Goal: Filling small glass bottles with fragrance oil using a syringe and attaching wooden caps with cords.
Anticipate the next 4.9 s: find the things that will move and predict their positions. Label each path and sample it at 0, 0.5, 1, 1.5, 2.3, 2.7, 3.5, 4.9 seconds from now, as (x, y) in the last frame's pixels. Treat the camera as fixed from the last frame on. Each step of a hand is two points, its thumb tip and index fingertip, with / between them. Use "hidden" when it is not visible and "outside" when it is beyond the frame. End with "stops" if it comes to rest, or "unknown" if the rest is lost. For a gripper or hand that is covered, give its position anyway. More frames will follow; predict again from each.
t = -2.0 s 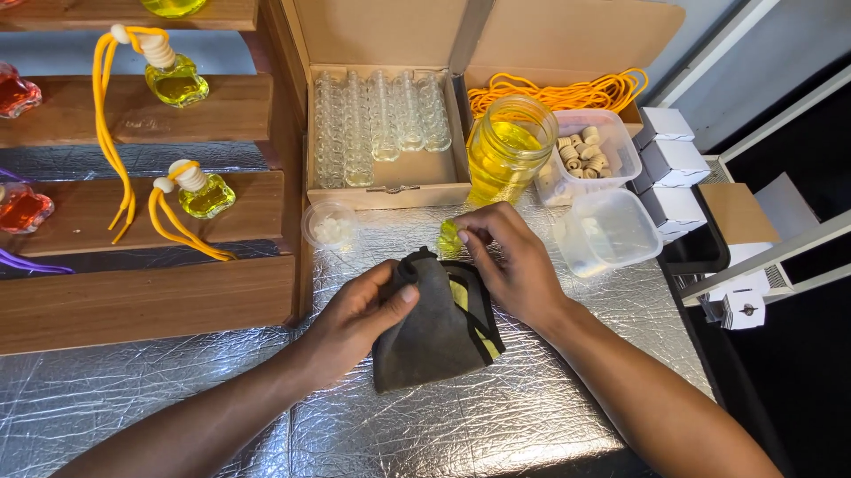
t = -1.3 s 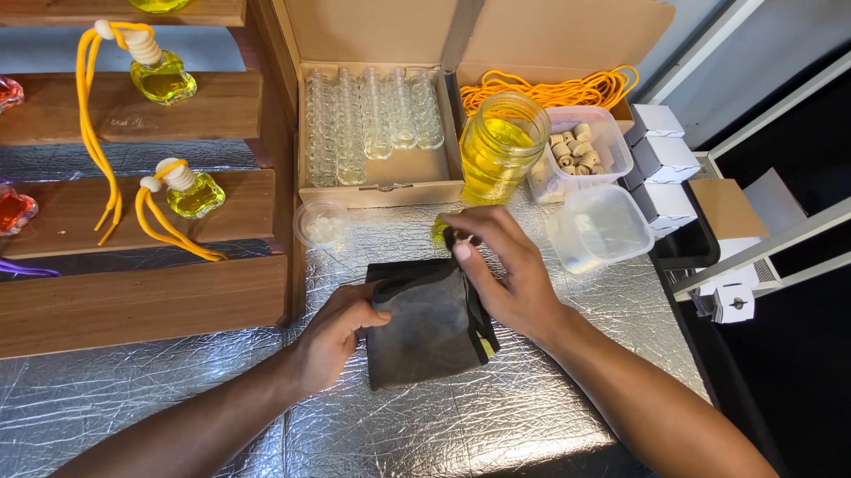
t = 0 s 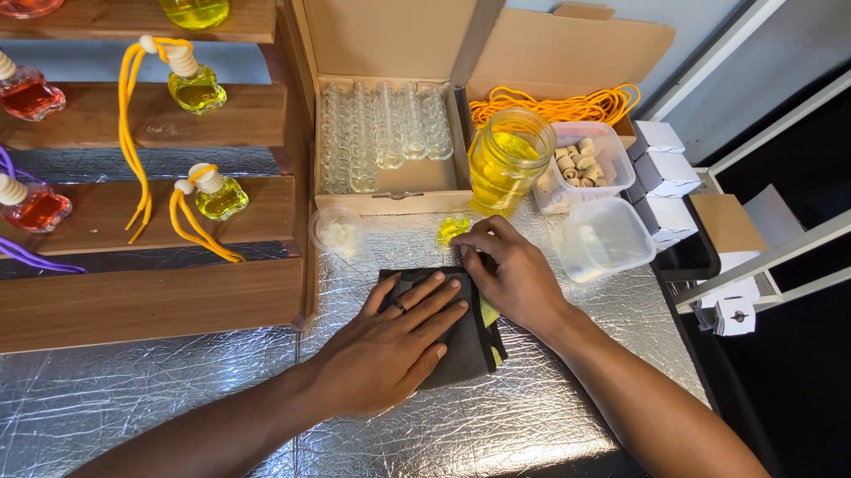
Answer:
dark grey and yellow cloth: (445, 329) (434, 335) (444, 360) outside (189, 342) stops
left hand: (444, 348)/(467, 306) (442, 348)/(467, 305) (430, 358)/(463, 313) outside/(385, 426) (359, 408)/(370, 388) (501, 325)/(495, 323) (494, 321)/(496, 317) (505, 310)/(516, 284)
right hand: (465, 251)/(453, 241) (459, 252)/(447, 237) (485, 219)/(476, 224) (487, 230)/(485, 236) (499, 217)/(488, 220) (509, 219)/(498, 228) (603, 165)/(599, 170) (505, 322)/(494, 295)

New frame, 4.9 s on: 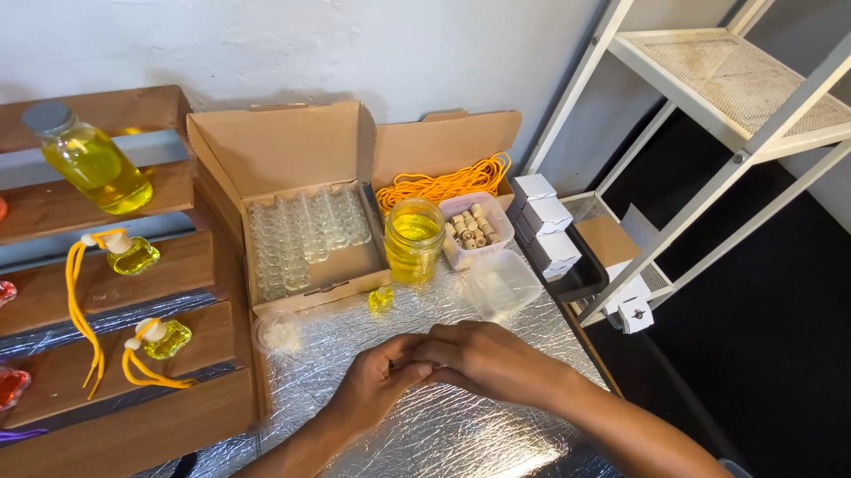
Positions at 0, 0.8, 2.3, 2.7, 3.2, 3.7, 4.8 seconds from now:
wooden bottle cap: hidden (421, 363) (392, 331) (392, 328) (396, 331) (397, 330) (401, 340)
orange cord: hidden hidden (404, 401) (414, 393) (410, 404) (410, 410) (412, 419)
left hand: (429, 369)/(436, 343) (427, 369)/(440, 353) (389, 332)/(400, 318) (392, 333)/(399, 317) (396, 337)/(407, 322) (395, 332)/(408, 317) (411, 350)/(397, 333)
right hand: (420, 385)/(411, 364) (437, 194)/(424, 196) (412, 327)/(400, 311) (427, 331)/(425, 331) (416, 337)/(416, 335) (412, 338)/(416, 342) (402, 338)/(400, 339)

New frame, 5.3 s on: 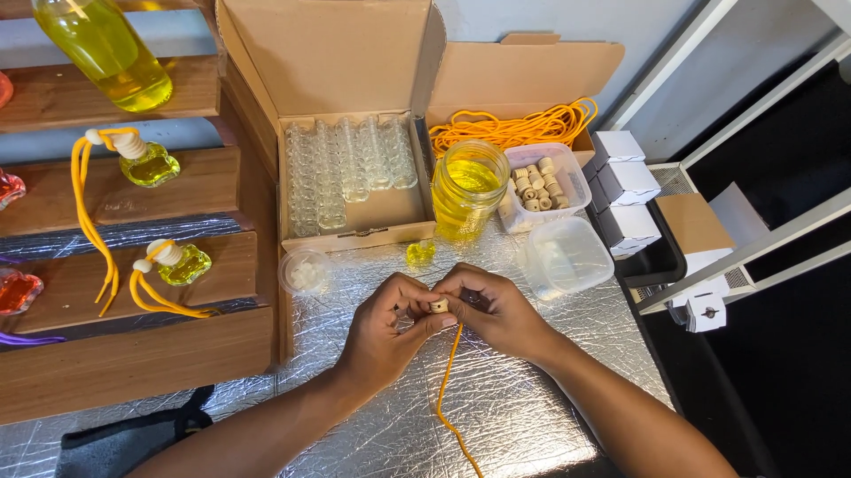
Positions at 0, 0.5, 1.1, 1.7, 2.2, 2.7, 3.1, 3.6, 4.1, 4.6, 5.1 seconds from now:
wooden bottle cap: (439, 305) (439, 307) (439, 309) (436, 294) (432, 292) (434, 292) (436, 291) (433, 280) (431, 286) (444, 287) (439, 290)
orange cord: (441, 394) (441, 394) (444, 395) (445, 392) (448, 389) (454, 389) (458, 384) (450, 380) (452, 379) (466, 367) (462, 365)
left hand: (445, 320)/(434, 302) (451, 325)/(436, 307) (451, 327)/(438, 307) (436, 304)/(437, 281) (430, 302)/(435, 277) (431, 303)/(436, 278) (430, 301)/(436, 275) (421, 291)/(428, 276) (418, 285)/(423, 287) (403, 282)/(405, 292) (422, 293)/(425, 285)
right hand: (439, 302)/(433, 300) (445, 304)/(432, 301) (444, 306)/(431, 305) (443, 297)/(438, 298) (441, 294)/(435, 299) (441, 297)/(439, 297) (445, 294)/(442, 297) (443, 283)/(441, 275) (436, 301)/(441, 276) (443, 300)/(444, 281) (444, 302)/(442, 278)

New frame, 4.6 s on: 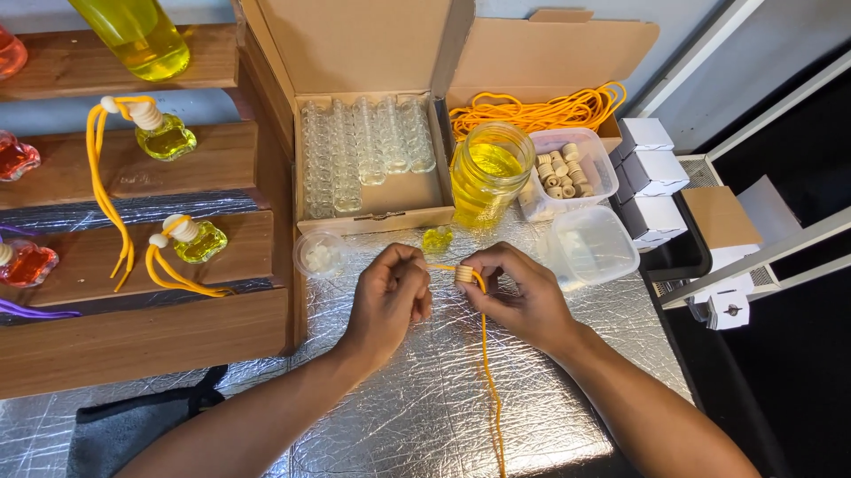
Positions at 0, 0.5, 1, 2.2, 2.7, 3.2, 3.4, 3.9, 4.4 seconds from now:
wooden bottle cap: (464, 274) (459, 276) (462, 271) (484, 250) (460, 271) (460, 268) (466, 262) (472, 254) (466, 262)
orange cord: (485, 356) (481, 353) (483, 345) (507, 326) (501, 331) (501, 329) (495, 313) (497, 302) (497, 310)
left hand: (422, 267)/(423, 277) (441, 279)/(444, 271) (441, 293)/(448, 272) (443, 307)/(469, 251) (448, 281)/(451, 266) (449, 280)/(452, 267) (448, 289)/(454, 261) (447, 301)/(459, 255) (447, 279)/(459, 260)
right hand: (463, 287)/(464, 267) (463, 289)/(463, 264) (466, 282)/(464, 260) (484, 260)/(486, 237) (463, 281)/(459, 258) (465, 277)/(461, 256) (468, 271)/(464, 248) stops

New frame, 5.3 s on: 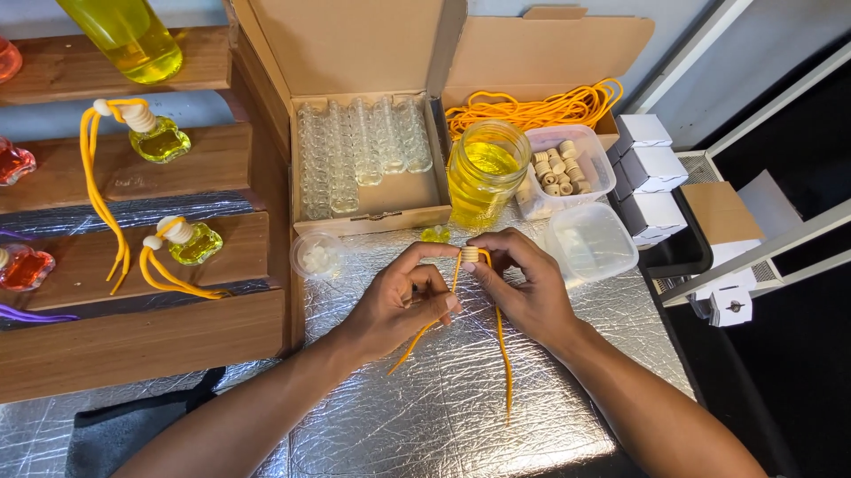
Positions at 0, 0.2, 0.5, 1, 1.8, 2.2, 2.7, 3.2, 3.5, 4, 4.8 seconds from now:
wooden bottle cap: (469, 254) (470, 257) (457, 270) (456, 273) (483, 234) (476, 244) (476, 242) (458, 265) stops
orange cord: (496, 295) (496, 289) (477, 275) (475, 275) (456, 295) (465, 324) (464, 325) (469, 326) (471, 324) (470, 317) (471, 312)
left hand: (457, 304)/(461, 254) (454, 301)/(462, 253) (445, 277)/(451, 271) (436, 266)/(449, 252) (450, 297)/(478, 277) (471, 335)/(481, 330) (473, 337)/(475, 334) (445, 273)/(449, 261) (444, 274)/(450, 259) (441, 278)/(450, 255) (436, 268)/(453, 265)
right hand: (470, 266)/(468, 240) (468, 265)/(467, 242) (459, 279)/(456, 255) (459, 280)/(452, 269) (493, 236)/(475, 231) (483, 242)/(471, 246) (482, 238)/(470, 242) (466, 262)/(456, 261) (466, 262)/(456, 258) (468, 259)/(458, 251) (468, 258)/(457, 250)

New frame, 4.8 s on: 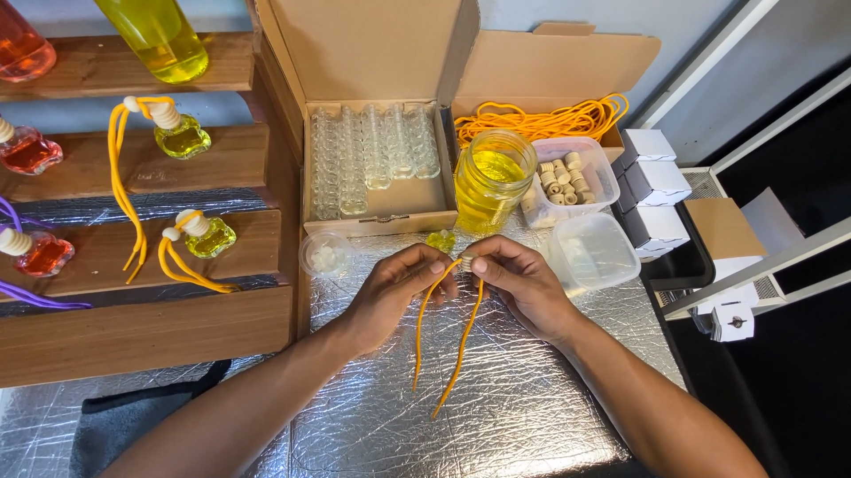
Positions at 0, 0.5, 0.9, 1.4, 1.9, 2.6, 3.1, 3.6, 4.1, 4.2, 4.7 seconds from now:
wooden bottle cap: (467, 264) (456, 279) (457, 274) (463, 271) (463, 279) (468, 259) (471, 258) (481, 244) (465, 262) (457, 268) (457, 267)
orange cord: (473, 313) (469, 329) (437, 340) (422, 335) (418, 339) (424, 328) (459, 333) (465, 332) (465, 338) stops
left hand: (440, 268)/(457, 267) (445, 283)/(450, 259) (457, 287)/(462, 262) (455, 284)/(455, 261) (459, 287)/(452, 278) (460, 293)/(459, 272) (468, 310)/(479, 311) (475, 343)/(473, 339) (447, 273)/(450, 250) (445, 272)/(449, 254) (450, 277)/(454, 262)
right hand: (472, 260)/(461, 253) (460, 285)/(450, 273) (462, 282)/(452, 276) (465, 282)/(456, 269) (463, 295)/(453, 281) (467, 262)/(463, 260) (470, 258)/(466, 253) (484, 245)/(477, 241) (468, 259)/(464, 259) (453, 269)/(449, 266) (455, 267)/(453, 263)

